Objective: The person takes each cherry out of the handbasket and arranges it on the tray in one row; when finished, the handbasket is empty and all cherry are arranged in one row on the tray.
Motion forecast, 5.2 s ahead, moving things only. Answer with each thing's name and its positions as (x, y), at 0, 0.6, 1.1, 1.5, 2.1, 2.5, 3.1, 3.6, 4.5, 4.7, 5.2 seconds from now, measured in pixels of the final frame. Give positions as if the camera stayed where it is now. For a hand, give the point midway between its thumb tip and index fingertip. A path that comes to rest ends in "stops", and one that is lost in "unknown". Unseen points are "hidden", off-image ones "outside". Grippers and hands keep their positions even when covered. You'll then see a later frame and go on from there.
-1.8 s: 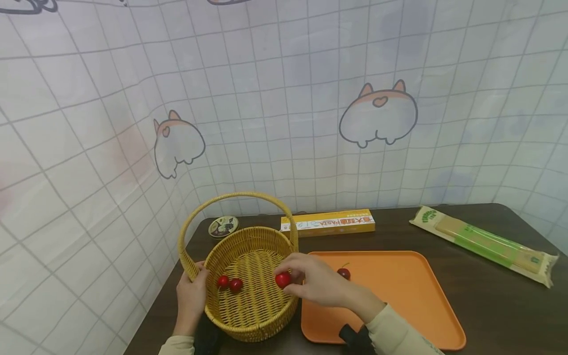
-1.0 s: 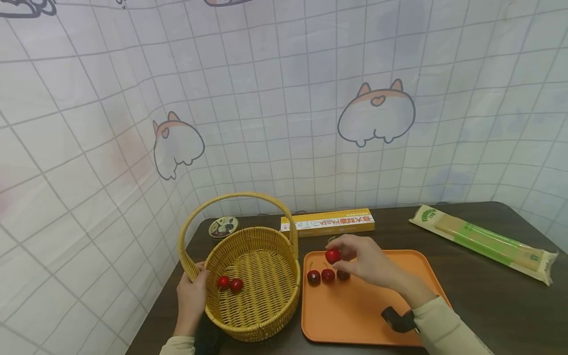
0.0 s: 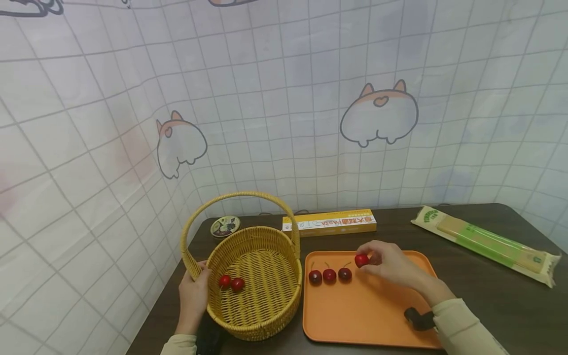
red cherry: (361, 260) (363, 268) (362, 273) stops
right hand: (356, 259) (357, 266) (355, 270) (354, 272) (353, 271) (353, 257) (319, 266) (270, 273) (238, 281) (236, 283) (238, 293)

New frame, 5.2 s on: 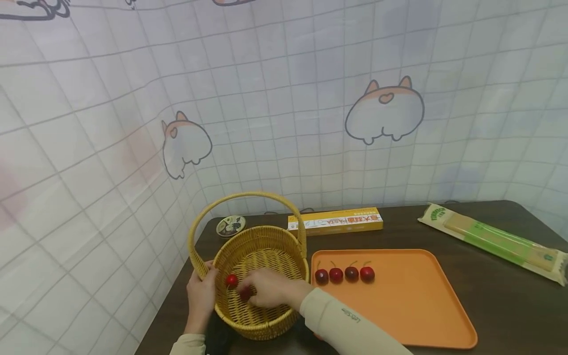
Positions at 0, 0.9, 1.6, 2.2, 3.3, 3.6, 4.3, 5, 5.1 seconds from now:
red cherry: (246, 293) (248, 300) (262, 270) (305, 263) (377, 252) (386, 255) (385, 266) (383, 271) (383, 271)
right hand: (245, 292) (246, 299) (259, 269) (299, 263) (368, 249) (376, 254) (378, 266) (376, 271) (375, 271)

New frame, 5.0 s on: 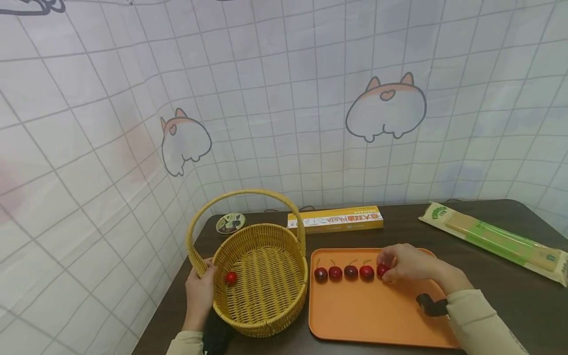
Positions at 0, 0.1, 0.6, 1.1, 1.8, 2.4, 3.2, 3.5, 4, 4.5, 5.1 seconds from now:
red cherry: (231, 278) (231, 278) (231, 278) (231, 278) (231, 278) (231, 278) (231, 278) (231, 278) (231, 278) (229, 279) (234, 304)
right hand: (376, 270) (375, 270) (375, 267) (365, 254) (305, 269) (267, 275) (242, 273) (237, 273) (237, 282) (233, 281) (232, 298)

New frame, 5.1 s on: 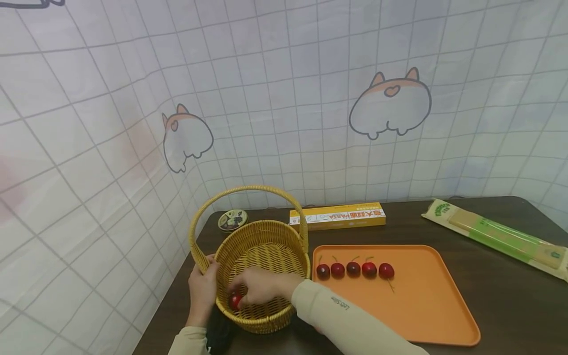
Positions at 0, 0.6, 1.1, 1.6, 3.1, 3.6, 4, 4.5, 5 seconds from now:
red cherry: (236, 301) (240, 308) (245, 289) (260, 281) (338, 261) (360, 246) (374, 244) (398, 253) (405, 259)
right hand: (235, 295) (237, 303) (241, 288) (254, 279) (331, 258) (353, 244) (367, 242) (390, 249) (395, 256)

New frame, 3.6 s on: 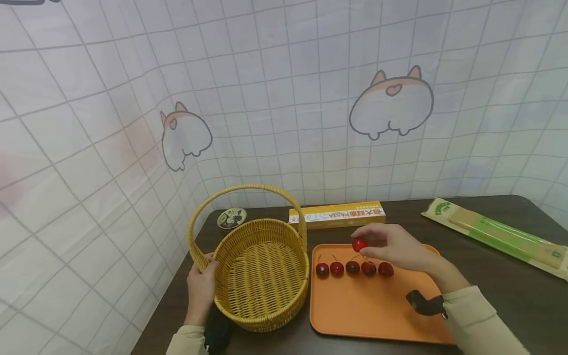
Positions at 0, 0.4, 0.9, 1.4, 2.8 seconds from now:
red cherry: (359, 245) (373, 243) (398, 251) (404, 258) (402, 271)
right hand: (352, 243) (367, 241) (389, 248) (395, 255) (394, 265)

